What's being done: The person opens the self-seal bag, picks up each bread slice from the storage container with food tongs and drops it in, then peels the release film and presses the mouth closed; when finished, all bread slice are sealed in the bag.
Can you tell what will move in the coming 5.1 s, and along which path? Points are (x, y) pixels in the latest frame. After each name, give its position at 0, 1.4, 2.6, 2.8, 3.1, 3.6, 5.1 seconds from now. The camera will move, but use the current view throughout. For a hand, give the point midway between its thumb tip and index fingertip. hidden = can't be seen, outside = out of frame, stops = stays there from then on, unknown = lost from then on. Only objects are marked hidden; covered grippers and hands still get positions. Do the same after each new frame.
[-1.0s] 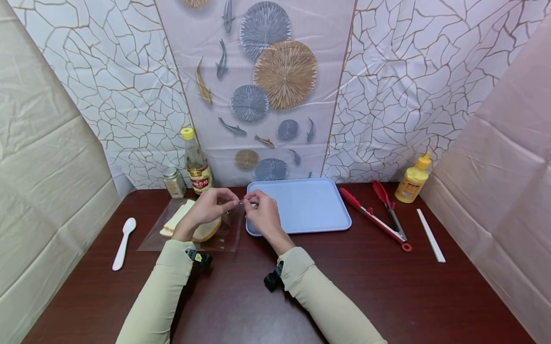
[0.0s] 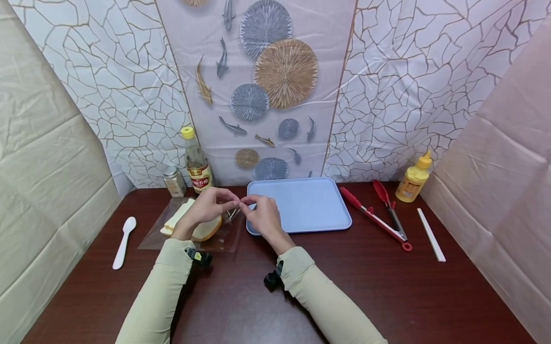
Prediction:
thin clear release film strip: hidden hidden hidden (242, 221) (248, 219) (266, 233) (299, 242)
left hand: (245, 203) (244, 201) (243, 204) (236, 199) stops
right hand: (245, 202) (247, 201) (247, 203) (251, 205) (268, 213) (297, 230) (335, 234)

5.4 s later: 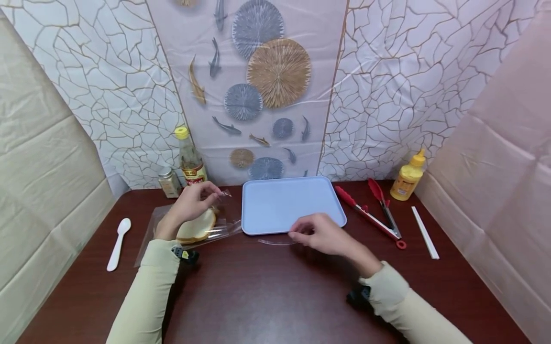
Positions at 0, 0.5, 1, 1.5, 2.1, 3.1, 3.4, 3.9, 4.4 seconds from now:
clear self-seal bag with bread slices: (191, 226) (191, 217) (195, 212) (245, 202) (307, 216) (295, 212) (298, 212) (298, 214) (298, 222)
left hand: (225, 195) (215, 179) (210, 165) (219, 155) (274, 181) (257, 170) (258, 171) (256, 182) (255, 192)
right hand: (294, 236) (223, 234) (232, 219) (284, 184) (331, 183) (342, 176) (344, 173) (353, 178) (358, 183)

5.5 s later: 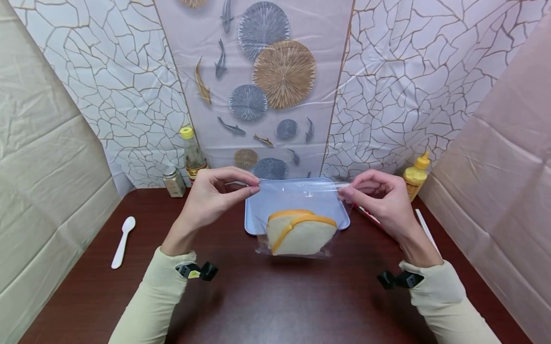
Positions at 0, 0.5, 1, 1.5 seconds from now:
clear self-seal bag with bread slices: (299, 222) (295, 213) (258, 207) (195, 236)
left hand: (262, 188) (256, 173) (221, 173) (177, 187)
right hand: (354, 189) (343, 180) (300, 177) (238, 190)

